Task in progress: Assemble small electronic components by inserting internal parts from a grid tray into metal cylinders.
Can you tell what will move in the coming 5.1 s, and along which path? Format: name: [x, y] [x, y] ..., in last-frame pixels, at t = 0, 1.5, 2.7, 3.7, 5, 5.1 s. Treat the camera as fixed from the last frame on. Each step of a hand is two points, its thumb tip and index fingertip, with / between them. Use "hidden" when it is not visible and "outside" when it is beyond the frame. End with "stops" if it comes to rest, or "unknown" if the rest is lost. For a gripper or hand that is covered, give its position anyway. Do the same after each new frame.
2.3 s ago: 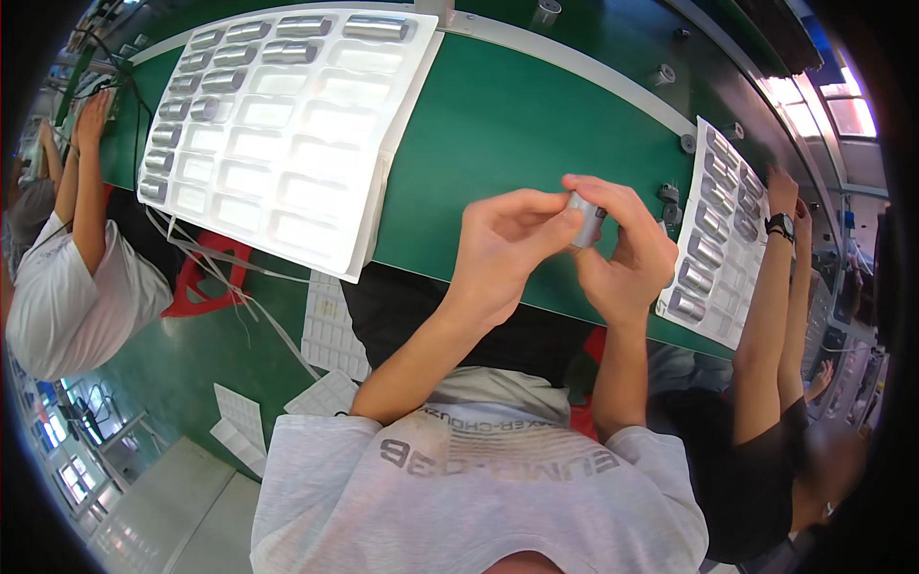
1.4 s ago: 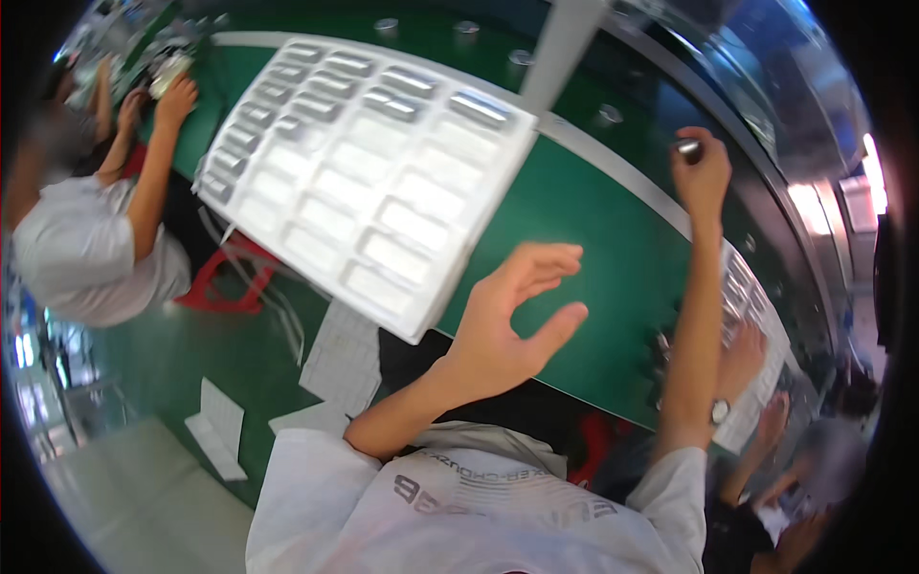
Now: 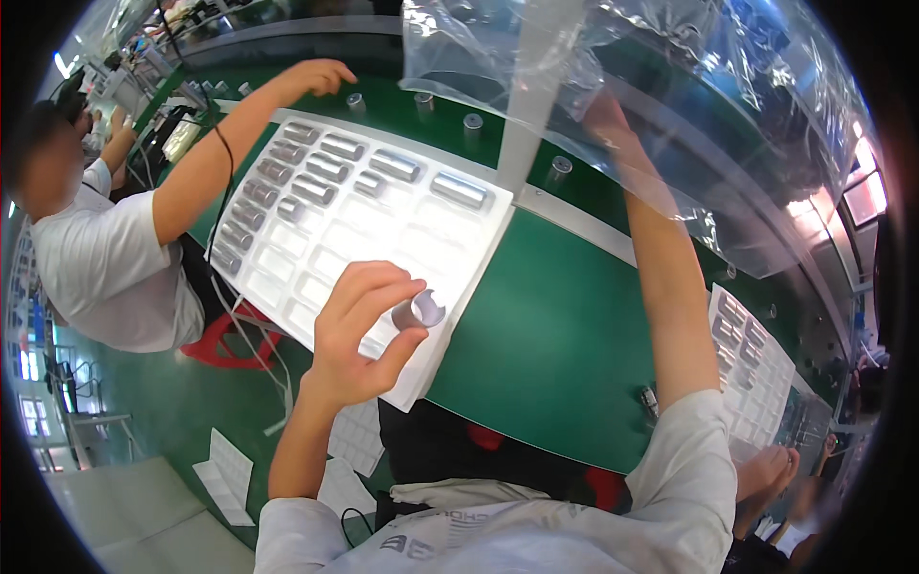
silver metal cylinder: [418, 310] [543, 396] [548, 399] [624, 345] [620, 353] [620, 353]
left hand: [414, 328]/[416, 288] [536, 381]/[551, 362] [540, 374]/[558, 370] [455, 315]/[458, 295] [441, 373]/[440, 347] [456, 374]/[455, 346]
right hand: [576, 109]/[578, 109] [566, 398]/[585, 371] [564, 401]/[569, 384] [632, 341]/[643, 312] [619, 235]/[617, 212] [622, 245]/[620, 219]

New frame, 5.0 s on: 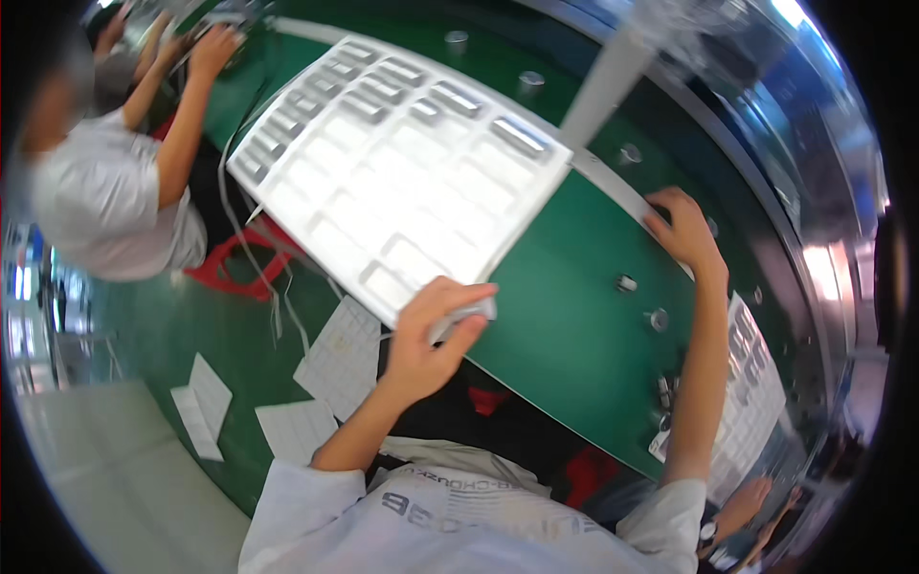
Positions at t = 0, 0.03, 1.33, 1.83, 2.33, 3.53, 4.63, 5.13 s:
silver metal cylinder: [474, 310] [481, 310] [554, 346] [580, 361] [582, 373] [596, 372] [702, 232] [681, 159]
silver metal cylinder: [427, 110] [427, 110] [427, 110] [427, 110] [427, 110] [427, 110] [427, 110] [409, 116]
dark gray electronic insert: [626, 284] [626, 284] [614, 334] [607, 350] [601, 353] [614, 348] hidden hidden
left hand: [464, 316]/[467, 287] [480, 319]/[484, 289] [542, 352]/[557, 304] [554, 333]/[580, 330] [565, 343]/[584, 344] [583, 355]/[597, 344] [492, 158]/[494, 139] [428, 115]/[420, 104]
right hand: [653, 213]/[653, 190] [654, 223]/[656, 197] [609, 351]/[626, 325] [603, 366]/[619, 340] [593, 370]/[603, 351] [593, 371]/[617, 344] [684, 219]/[706, 200] [682, 166]/[680, 154]

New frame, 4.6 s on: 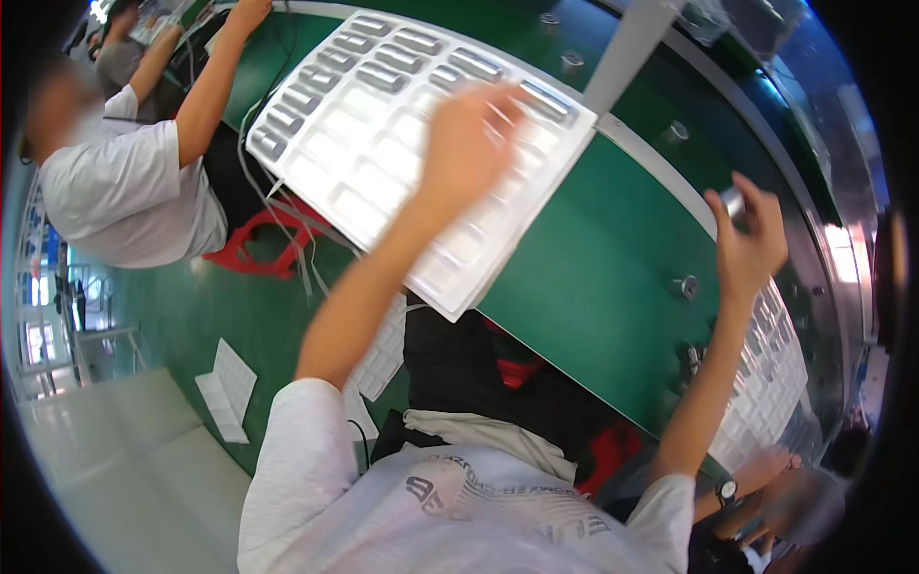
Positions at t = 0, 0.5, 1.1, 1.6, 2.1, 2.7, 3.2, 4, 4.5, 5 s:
silver metal cylinder: [686, 287] [686, 287] [686, 287] [753, 208] [745, 203] stops
silver metal cylinder: [734, 202] [704, 134] [706, 133] [706, 133] [706, 133] [706, 133] [706, 133] [706, 133] hidden hidden
silver metal cylinder: [447, 77] [431, 86] [573, 292] [563, 303] [566, 315] [613, 324] [596, 328] [610, 333] [626, 349] [641, 339]
dark gray electronic insert: hidden hidden hidden hidden hidden [644, 322] [639, 316] [640, 318] [635, 327] [637, 305]
left hand: [521, 126]/[522, 106] [451, 85]/[443, 75] [568, 310]/[576, 267] [554, 315]/[556, 271] [548, 327]/[544, 289] [594, 332]/[608, 289] [584, 333]/[597, 299] [589, 329]/[602, 294] [599, 346]/[609, 310] [611, 333]/[613, 307]
right hand: [712, 191]/[733, 173] [705, 142]/[703, 130] [706, 312]/[721, 288] [743, 204]/[753, 195] [707, 316]/[724, 308] [654, 353]/[664, 328] [633, 341]/[649, 321] [629, 337]/[658, 300] [618, 348]/[647, 309] [588, 332]/[639, 283]

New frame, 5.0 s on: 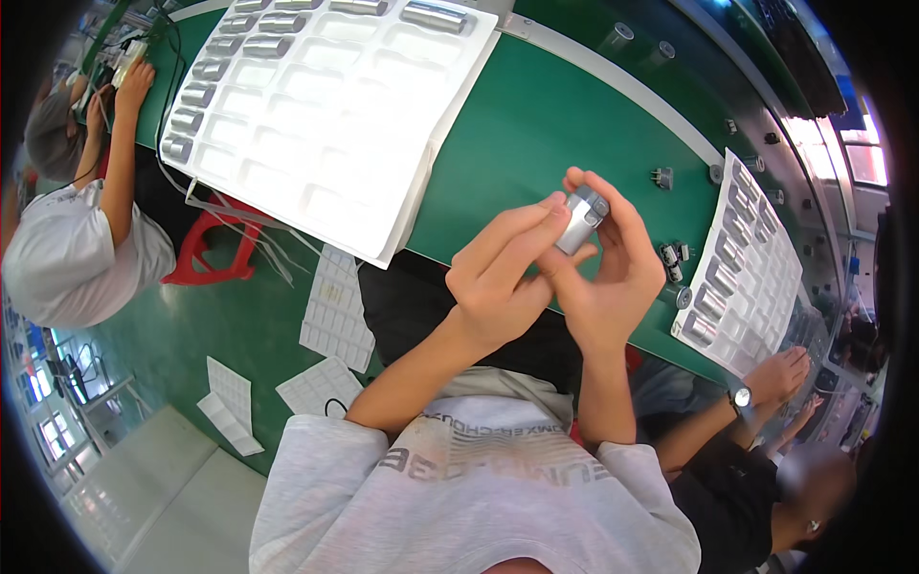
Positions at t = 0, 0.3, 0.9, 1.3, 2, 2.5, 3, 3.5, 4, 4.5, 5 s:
silver metal cylinder: [577, 224] [595, 223] [711, 64] [673, 55] [654, 33] [654, 33] [654, 33] [654, 33] [654, 33] [654, 33] hidden
silver metal cylinder: hidden [272, 48] [272, 48] [281, 44] [334, 84] [556, 214] [553, 222] [558, 226] [569, 242] [578, 240] [567, 229]
dark gray electronic insert: [662, 178] [662, 178] [662, 178] [662, 178] [672, 171] [646, 191] [596, 216] [590, 220] [598, 224] [606, 233] [585, 209]
left hand: [568, 241]/[560, 207] [555, 241]/[566, 212] [403, 142]/[383, 95] [262, 52]/[279, 33] [315, 92]/[335, 55] [528, 194]/[562, 191] [530, 190]/[568, 202] [531, 196]/[567, 203] [555, 225]/[576, 211] [573, 242]/[586, 207] [549, 208]/[585, 206]
right hand: [539, 243]/[587, 176] [549, 238]/[584, 192] [704, 74]/[712, 52] [659, 59]/[671, 46] [654, 194]/[658, 166] [623, 219]/[639, 183] [587, 242]/[589, 215] [588, 244]/[595, 213] [593, 239]/[598, 213] [600, 251]/[611, 226] [567, 221]/[589, 177]

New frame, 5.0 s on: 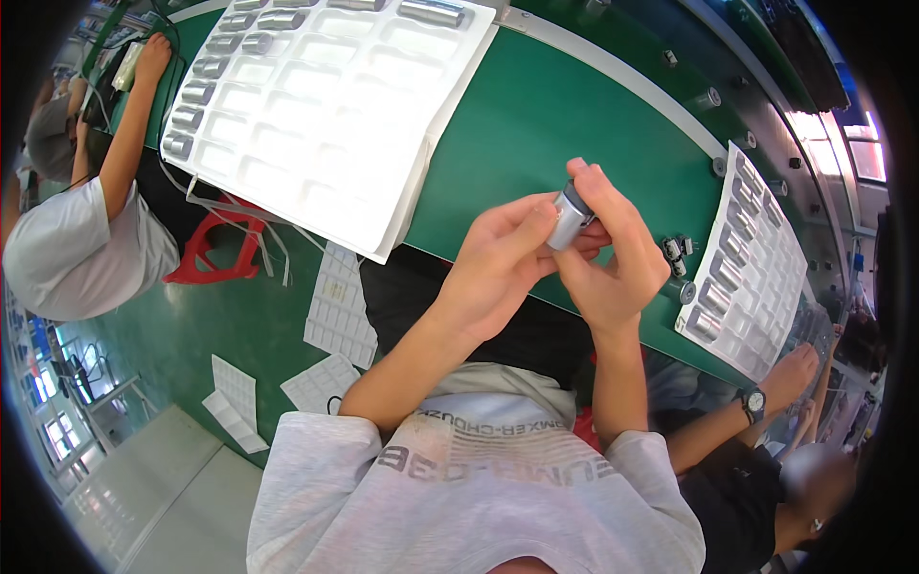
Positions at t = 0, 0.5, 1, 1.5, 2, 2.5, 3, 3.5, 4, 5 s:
silver metal cylinder: [566, 222] [571, 233] [571, 223] [565, 209] [663, 18] hidden hidden hidden hidden hidden
silver metal cylinder: hidden hidden hidden hidden hidden hidden [189, 128] [358, 174] [577, 200] [591, 218]
dark gray electronic insert: hidden hidden hidden hidden hidden [618, 28] [614, 140] [640, 145] [637, 192] [626, 219]
left hand: [547, 201]/[584, 199] [549, 205]/[590, 217] [551, 200]/[591, 211] [552, 188]/[578, 197] [402, 181]/[414, 137] [199, 130]/[198, 122] [192, 129]/[188, 118] [340, 129]/[369, 154] [563, 166]/[592, 188] [596, 219]/[603, 200]
right hand: [566, 215]/[587, 170] [593, 222]/[597, 205] [571, 231]/[589, 189] [568, 211]/[570, 176] [659, 15]/outside [629, 36]/[619, 18] [621, 151]/[614, 121] [646, 166]/[651, 152] [646, 210]/[646, 164] [633, 236]/[636, 208]

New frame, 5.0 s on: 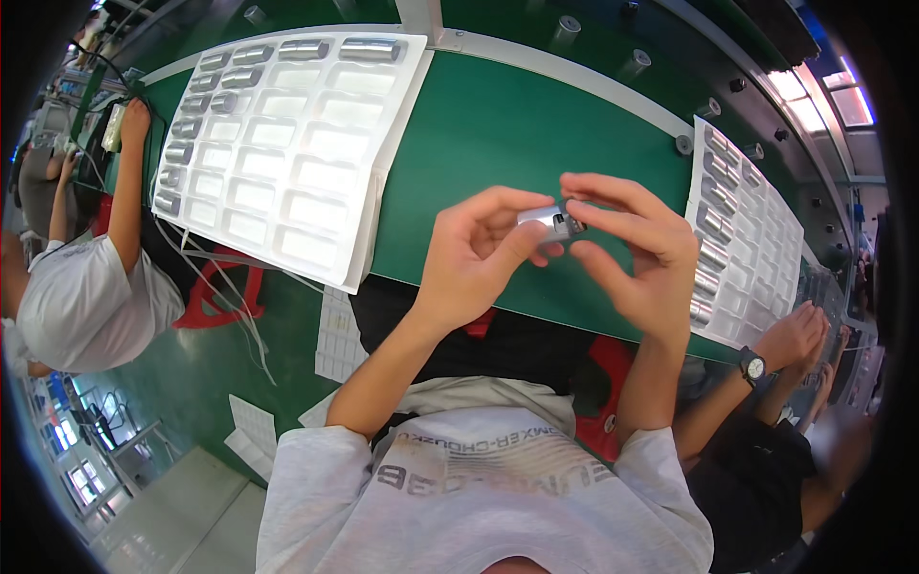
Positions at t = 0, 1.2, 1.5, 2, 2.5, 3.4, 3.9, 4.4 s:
silver metal cylinder: [541, 224] [557, 230] [554, 231] [559, 233] [559, 235] [537, 163] [623, 38] hidden
left hand: [542, 225]/[551, 204] [550, 226]/[560, 209] [551, 229]/[562, 216] [555, 238]/[561, 206] [557, 245]/[551, 225] [513, 202]/[481, 157] [230, 212]/[221, 196] [219, 210]/[220, 196]
right hand: [585, 235]/[577, 207] [592, 229]/[590, 198] [586, 225]/[580, 197] [590, 232]/[592, 203] [565, 244]/[566, 208] [553, 164]/[549, 112] [602, 6]/outside [678, 8]/[679, 9]

